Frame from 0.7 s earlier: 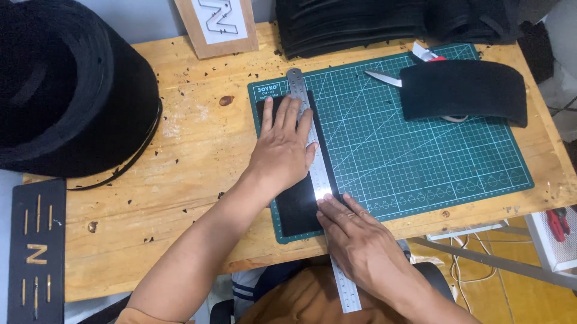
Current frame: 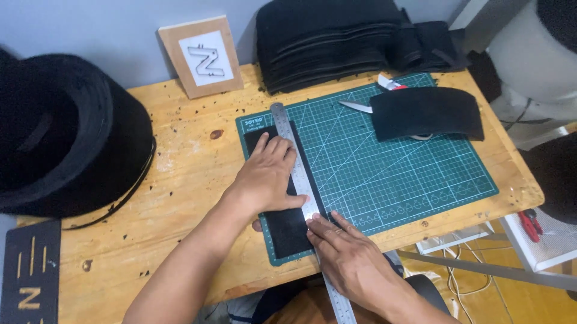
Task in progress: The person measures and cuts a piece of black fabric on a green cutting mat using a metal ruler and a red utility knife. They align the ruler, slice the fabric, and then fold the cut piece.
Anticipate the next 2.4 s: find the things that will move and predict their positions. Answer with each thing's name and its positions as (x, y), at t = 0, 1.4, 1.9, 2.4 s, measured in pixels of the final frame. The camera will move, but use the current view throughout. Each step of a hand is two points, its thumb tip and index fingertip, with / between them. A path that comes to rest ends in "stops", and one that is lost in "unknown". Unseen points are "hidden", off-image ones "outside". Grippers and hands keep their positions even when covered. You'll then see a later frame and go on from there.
left hand: (309, 201)/(295, 151) (305, 170)/(299, 151) (302, 166)/(290, 137) (302, 166)/(291, 137)

